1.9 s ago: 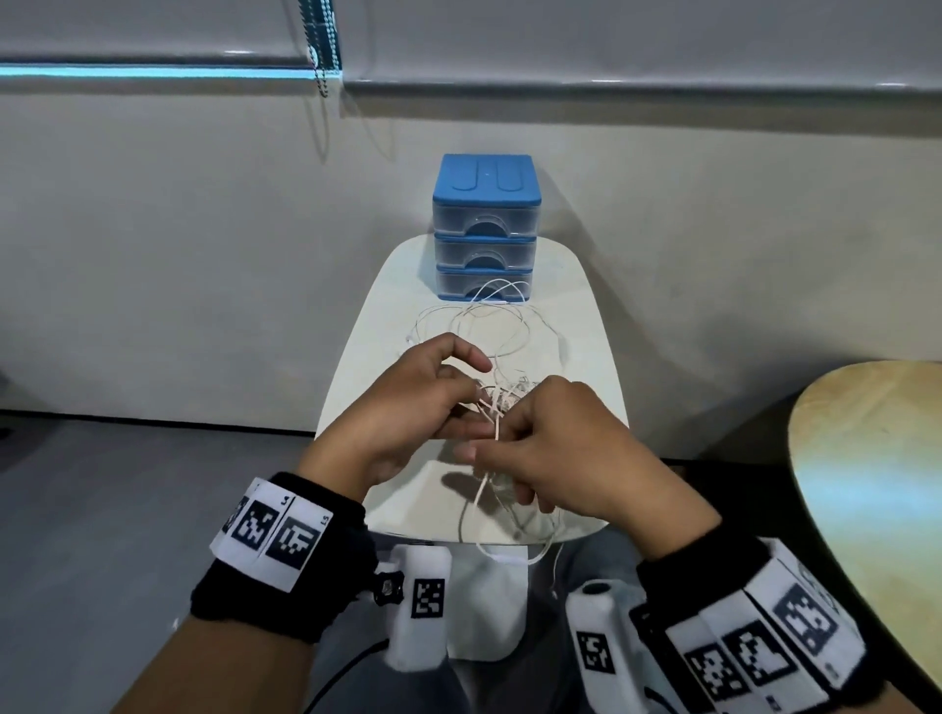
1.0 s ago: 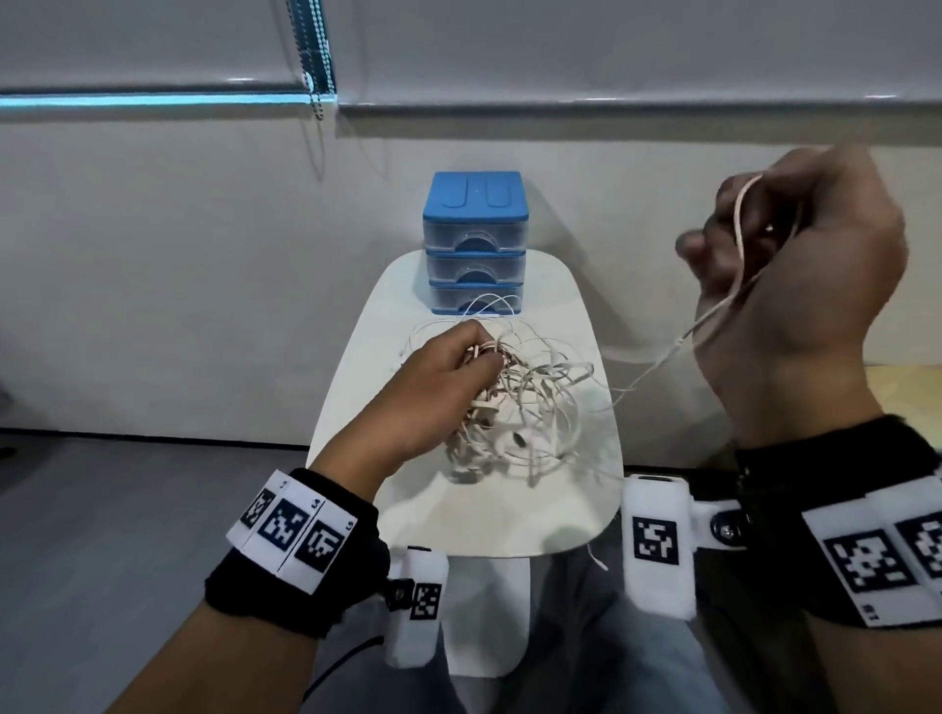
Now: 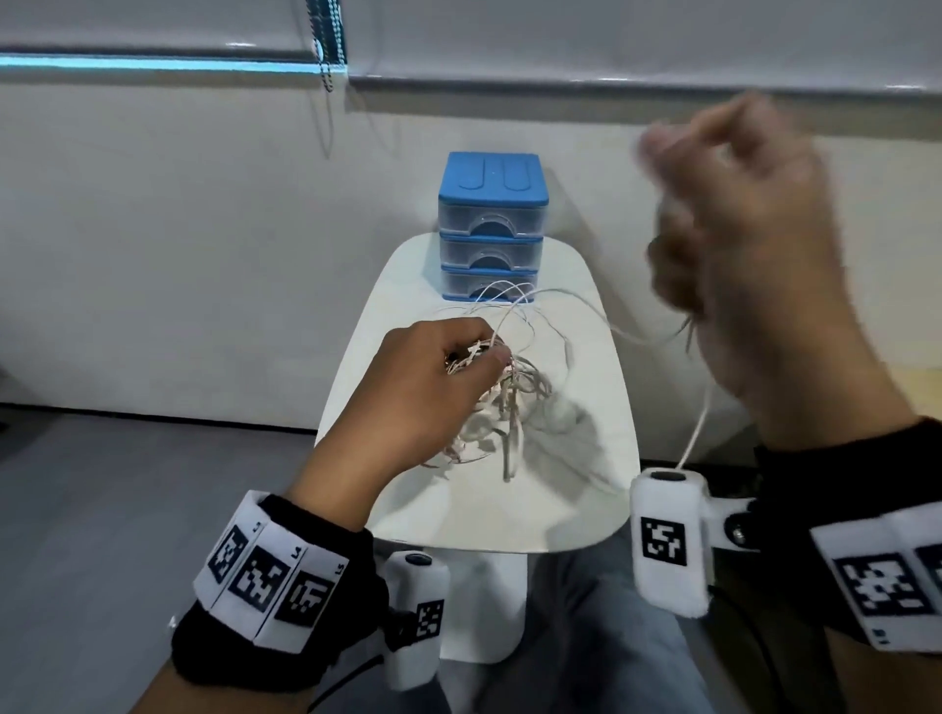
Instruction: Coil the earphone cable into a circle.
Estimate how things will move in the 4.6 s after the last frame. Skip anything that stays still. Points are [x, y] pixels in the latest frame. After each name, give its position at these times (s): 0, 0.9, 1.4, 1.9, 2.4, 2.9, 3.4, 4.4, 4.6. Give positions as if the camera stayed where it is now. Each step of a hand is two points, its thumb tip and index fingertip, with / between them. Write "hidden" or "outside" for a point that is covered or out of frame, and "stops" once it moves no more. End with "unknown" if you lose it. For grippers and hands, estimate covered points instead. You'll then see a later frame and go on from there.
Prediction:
tangled bunch of white earphones: [497, 395] [488, 392] [456, 404] [457, 374] [450, 379] [471, 385] [489, 397] [494, 394] [495, 390]
single white earphone cable: [670, 336] [703, 318] [718, 310] [645, 313] [583, 316] [749, 191] [648, 240] [545, 332] [544, 333]
left hand: [503, 347]/[491, 378] [508, 371]/[498, 372] [473, 365]/[468, 376] [464, 335]/[467, 340] [449, 343]/[451, 350] [488, 380]/[476, 379] [516, 395]/[505, 388] [510, 382]/[491, 355] [509, 378]/[482, 353]
right hand: [640, 143]/[682, 183] [534, 290]/[552, 332] [756, 176]/[729, 218] [529, 402]/[532, 366] [578, 313]/[586, 355] [787, 186]/[769, 218] [586, 252]/[636, 243] [537, 349]/[559, 365] [534, 351]/[575, 363]

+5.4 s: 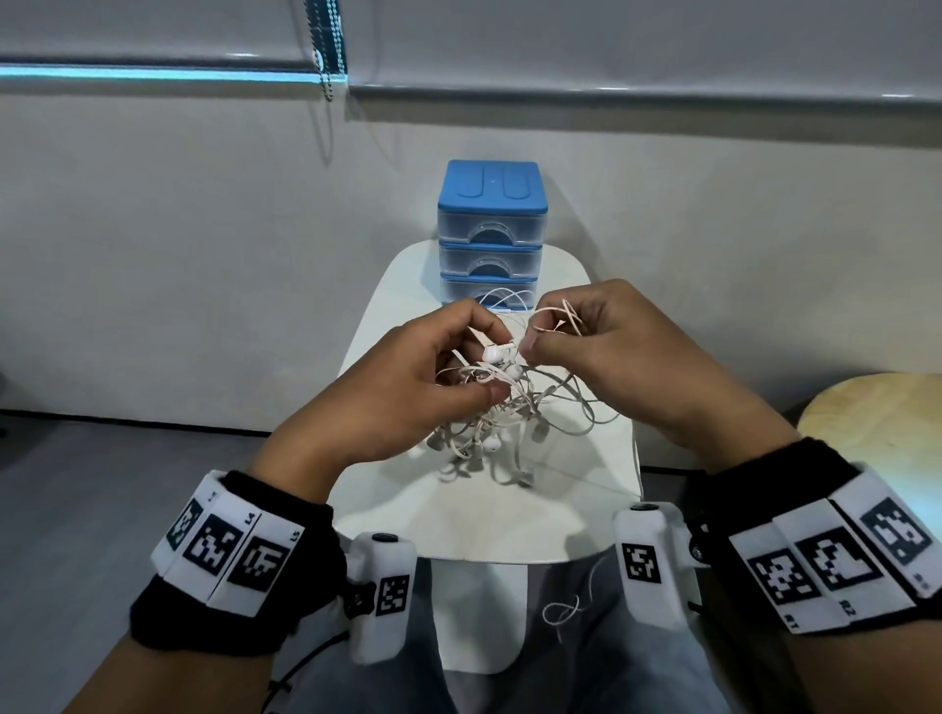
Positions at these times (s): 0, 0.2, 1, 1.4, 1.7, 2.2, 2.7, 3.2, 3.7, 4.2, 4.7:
tangled bunch of white earphones: [503, 400] [506, 410] [503, 442] [499, 437] [498, 442] [496, 447] [495, 439] [494, 439] [499, 450] [508, 465] [493, 435]
single white earphone cable: [559, 321] [556, 324] [544, 353] [544, 345] [539, 355] [543, 363] [539, 358] [537, 344] [595, 285] [579, 288] [686, 257]
left hand: [508, 392]/[510, 349] [511, 396]/[517, 372] [510, 403]/[505, 408] [509, 396]/[498, 383] [502, 398]/[489, 391] [492, 407]/[487, 397] [489, 390]/[479, 378] [480, 377]/[472, 371] [494, 406]/[488, 403] [556, 397]/[552, 417] [472, 364]/[489, 380]
right hand: [522, 346]/[545, 364] [536, 346]/[566, 365] [507, 371]/[515, 381] [528, 360]/[541, 378] [504, 364]/[517, 386] [518, 373]/[547, 400] [505, 367]/[523, 384] [525, 359]/[560, 379] [579, 288]/[596, 314] [566, 270]/[556, 312] [711, 157]/[660, 196]

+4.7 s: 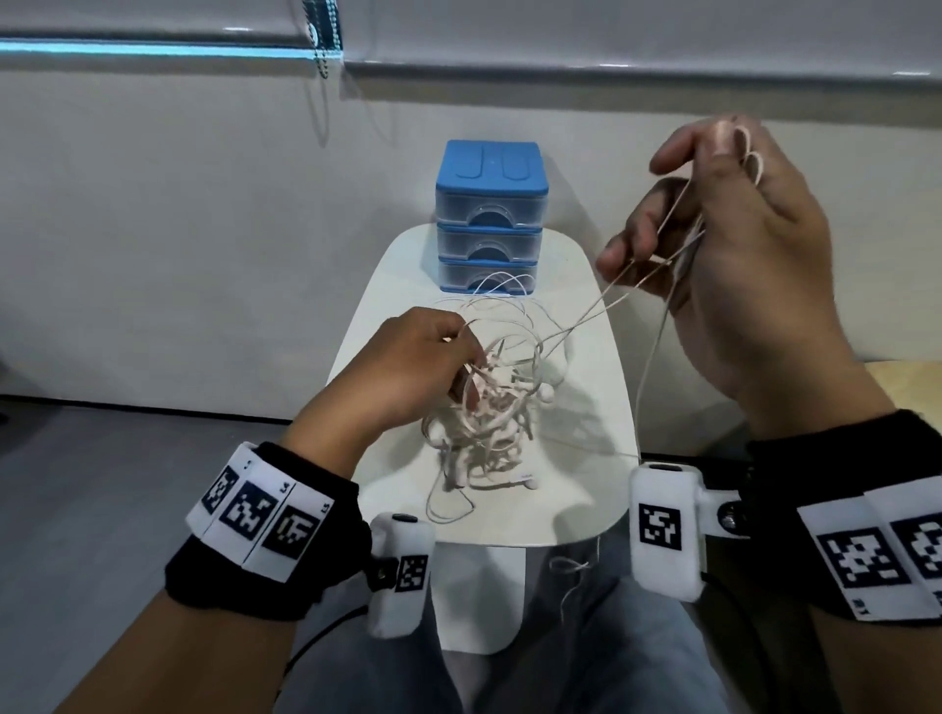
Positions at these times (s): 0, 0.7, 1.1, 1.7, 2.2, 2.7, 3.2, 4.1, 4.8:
tangled bunch of white earphones: [490, 420] [511, 443] [507, 445] [510, 454] [510, 458] [514, 457] [530, 461] [453, 444] [453, 444]
single white earphone cable: [689, 236] [641, 226] [574, 329] [614, 239] [595, 271] [642, 268] [697, 216] [585, 278] [448, 263]
left hand: [469, 347]/[486, 364] [553, 358]/[539, 368] [540, 350]/[519, 362] [540, 357]/[527, 366] [506, 350]/[560, 364] [485, 359]/[523, 299] [548, 440]/[531, 436] [605, 372]/[590, 321] [449, 177]/[499, 236]
right hand: [717, 130]/[663, 171] [573, 206]/[579, 245] [532, 366]/[551, 369] [580, 210]/[582, 226] [564, 255]/[562, 277] [636, 213]/[619, 242] [730, 132]/[732, 157] [550, 199]/[565, 242] [540, 280]/[502, 353]

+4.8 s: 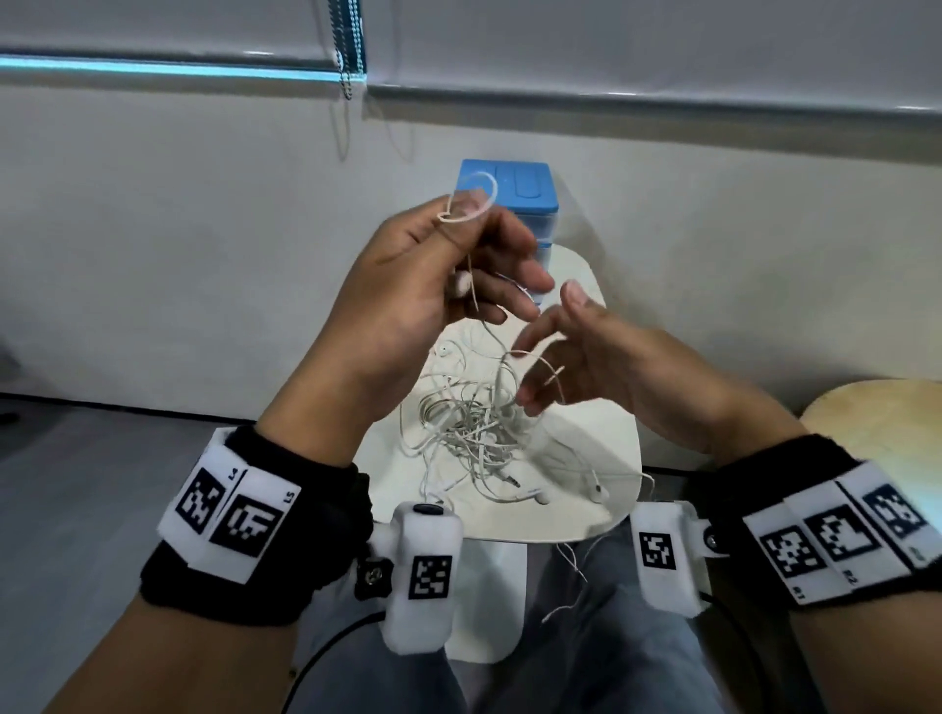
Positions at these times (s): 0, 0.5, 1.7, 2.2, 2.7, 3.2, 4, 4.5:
single white earphone cable: [471, 272] [447, 287] [523, 241] [538, 202] [564, 161] [627, 212] [568, 236] [479, 214]
left hand: [476, 195]/[519, 249] [463, 224]/[497, 278] [450, 186]/[507, 193] [492, 249]/[532, 210] [509, 206]/[524, 237] [578, 322]/[564, 377] [569, 161]/[562, 275] [408, 31]/[395, 118]
right hand: [554, 289]/[516, 357] [565, 307]/[556, 316] [573, 217]/[552, 286] [562, 183]/[553, 234] [639, 128]/[626, 170] [859, 28]/[830, 56] [594, 223]/[539, 222] [491, 360]/[519, 404]

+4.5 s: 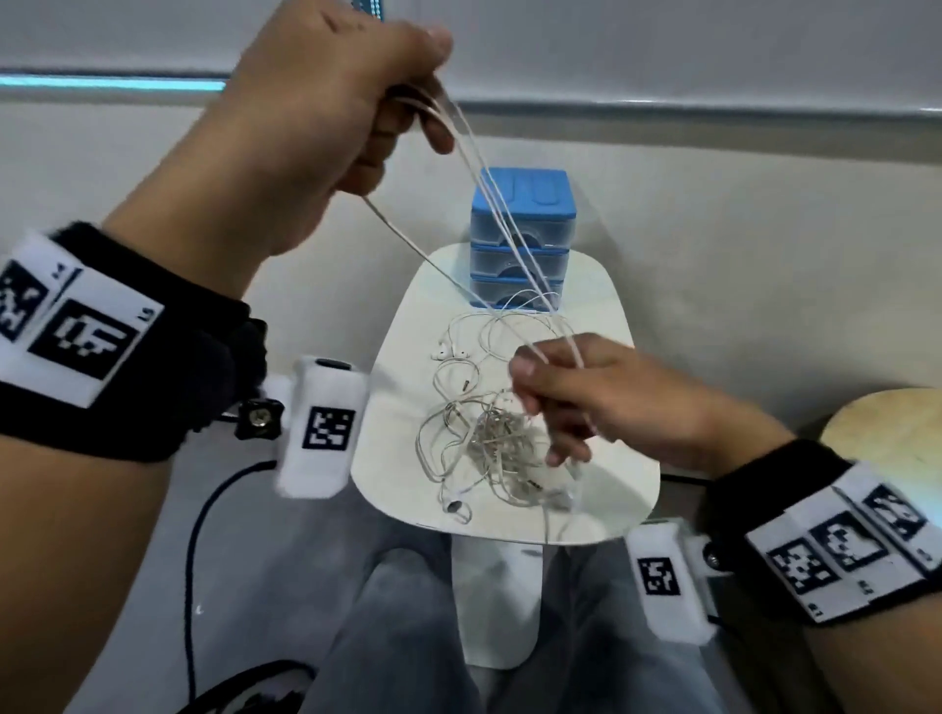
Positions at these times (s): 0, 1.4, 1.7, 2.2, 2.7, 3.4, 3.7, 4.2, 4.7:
tangled bunch of white earphones: [495, 446] [495, 446] [495, 446] [495, 446] [495, 446] [497, 477] [490, 450] [515, 444] [501, 409]
single white earphone cable: hidden [479, 280] [558, 265] [544, 269] [495, 271] [554, 340] [533, 338] stops
left hand: [435, 49]/[423, 131] [401, 243]/[376, 268] [516, 232]/[485, 275] [524, 240]/[522, 272] [498, 274]/[492, 282] [540, 338]/[532, 332] [513, 336]/[512, 320] [545, 474]/[514, 412] [509, 419]/[501, 413]
right hand: [511, 363]/[538, 406] [702, 283]/[690, 296] [540, 303]/[533, 320] [536, 273]/[534, 264] [506, 342]/[511, 365] [477, 478]/[453, 451] [495, 465]/[461, 438] [560, 396]/[541, 374] [562, 410]/[539, 394]

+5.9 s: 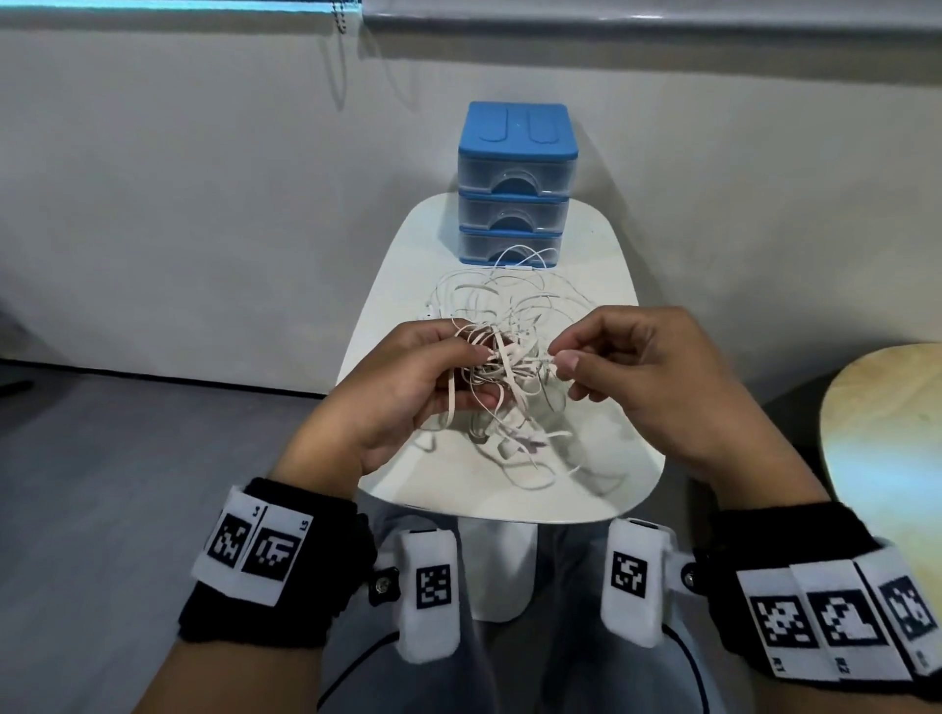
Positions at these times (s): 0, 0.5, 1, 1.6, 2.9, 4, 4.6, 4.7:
tangled bunch of white earphones: [508, 375] [499, 360] [497, 351] [516, 360] [568, 313] [566, 329] [591, 328] [590, 324]
left hand: [479, 359]/[497, 360] [469, 348]/[494, 346] [457, 316]/[498, 319] [494, 339]/[504, 307] [539, 302]/[548, 267] [518, 322]/[530, 278] [472, 346]/[491, 268] [446, 290]/[468, 199]
right hand: [559, 365]/[557, 359] [552, 349]/[554, 343] [513, 360]/[526, 334] [542, 340]/[533, 284] [585, 297]/[588, 256] [574, 305]/[564, 278] [610, 303]/[606, 272] [609, 314]/[596, 287]

